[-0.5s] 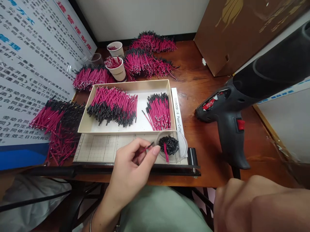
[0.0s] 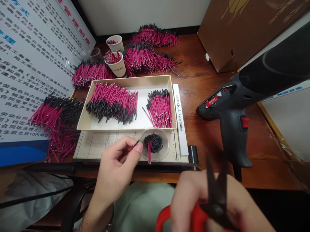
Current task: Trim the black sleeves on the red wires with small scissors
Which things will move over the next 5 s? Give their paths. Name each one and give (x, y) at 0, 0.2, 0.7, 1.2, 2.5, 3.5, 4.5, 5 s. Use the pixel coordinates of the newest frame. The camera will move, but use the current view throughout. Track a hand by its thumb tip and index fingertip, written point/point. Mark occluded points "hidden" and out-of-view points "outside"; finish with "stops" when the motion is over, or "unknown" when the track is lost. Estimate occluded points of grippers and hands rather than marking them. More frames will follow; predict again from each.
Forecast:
red-handled scissors: hidden hidden (183, 174) (175, 160) (173, 168) stops
left hand: (144, 143)/(138, 159) (143, 141)/(133, 157) (130, 148)/(136, 154) (140, 149)/(147, 153) (140, 146)/(145, 150) (141, 147)/(144, 151) (141, 148)/(148, 152) (141, 147)/(149, 152)

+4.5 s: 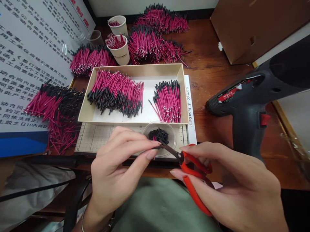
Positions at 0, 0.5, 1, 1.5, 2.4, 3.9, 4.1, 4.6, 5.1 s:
red wire with black sleeve: (147, 150) (146, 150) (148, 150) (146, 150) (147, 149) (144, 150) (143, 151) (143, 151) (66, 98)
left hand: (151, 143)/(159, 148) (151, 143)/(161, 149) (151, 144)/(161, 149) (152, 144)/(161, 148) (150, 145)/(161, 147) (150, 145)/(156, 148) (151, 146)/(158, 149) (150, 146)/(157, 150) (62, 88)/(60, 86)
right hand: (174, 166)/(182, 163) (173, 166)/(177, 162) (171, 162)/(176, 160) (174, 166)/(178, 163) (173, 160)/(179, 160) (174, 164)/(181, 162) (175, 165)/(181, 164) (173, 165)/(172, 163) (176, 159)/(180, 160)

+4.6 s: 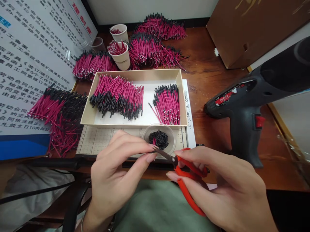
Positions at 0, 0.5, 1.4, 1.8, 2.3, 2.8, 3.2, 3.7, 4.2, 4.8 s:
red-handled scissors: (184, 169) (189, 165) (190, 161) (187, 158) (199, 166) (207, 168) (211, 169) (210, 167) (204, 161) (189, 156)
red wire with black sleeve: (143, 153) (72, 102) (89, 100) hidden hidden hidden hidden hidden hidden hidden
red wire with black sleeve: (154, 112) (154, 112) (154, 112) (154, 112) (154, 112) (154, 112) (154, 112) (155, 111) hidden (149, 137)
left hand: (150, 147)/(157, 151) (69, 93)/(67, 91) (96, 91)/(98, 88) (139, 124)/(153, 119) (149, 129)/(155, 133) (161, 136)/(144, 140) (142, 102)/(145, 108) (147, 104)/(147, 108) (148, 97)/(156, 92) (156, 130)/(161, 136)
right hand: (172, 166)/(172, 164) (175, 160)/(179, 161) (181, 155)/(179, 155) (181, 153)/(178, 151) (191, 161)/(188, 163) (191, 166)/(195, 167) (193, 163)/(196, 161) (191, 160)/(193, 160) (189, 155)/(191, 153) (176, 153)/(177, 151)

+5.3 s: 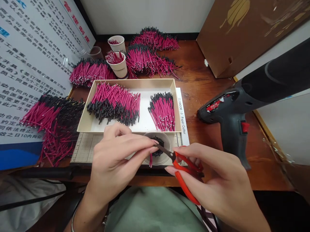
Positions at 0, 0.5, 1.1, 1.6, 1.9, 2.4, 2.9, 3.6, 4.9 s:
red-handled scissors: (181, 165) (185, 165) (181, 167) (183, 166) (183, 168) (183, 169) (184, 167) (189, 166) (185, 169)
red wire with black sleeve: (145, 148) (147, 148) (145, 148) (148, 149) (149, 150) (151, 150) (153, 148) (153, 150) (155, 154)
left hand: (151, 140)/(158, 147) (151, 140)/(157, 147) (149, 141)/(157, 147) (152, 142)/(158, 148) (151, 142)/(156, 149) (152, 142)/(158, 149) (152, 142)/(162, 148) (152, 143)/(163, 150) (154, 147)/(161, 155)
right hand: (171, 161)/(168, 157) (171, 161)/(172, 157) (167, 164)/(170, 160) (170, 164)/(172, 160) (171, 165)/(174, 160) (172, 165)/(172, 161) (175, 163)/(171, 159) (177, 160)/(177, 156) (174, 164)/(173, 158)

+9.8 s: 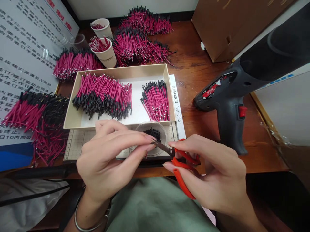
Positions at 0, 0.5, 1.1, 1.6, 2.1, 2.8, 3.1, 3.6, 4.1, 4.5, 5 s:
left hand: (146, 135)/(156, 144) (147, 135)/(158, 143) (145, 135)/(159, 144) (145, 137)/(159, 147) (146, 136)/(157, 145) (146, 137)/(156, 146) (146, 137)/(153, 146) (147, 137)/(152, 146) (144, 136)/(149, 146) (145, 138)/(151, 145) (143, 137)/(156, 145)
right hand: (167, 158)/(169, 154) (167, 156)/(168, 152) (167, 157)/(166, 152) (168, 158)/(168, 154) (167, 158)/(168, 155) (166, 158)/(164, 154) stops

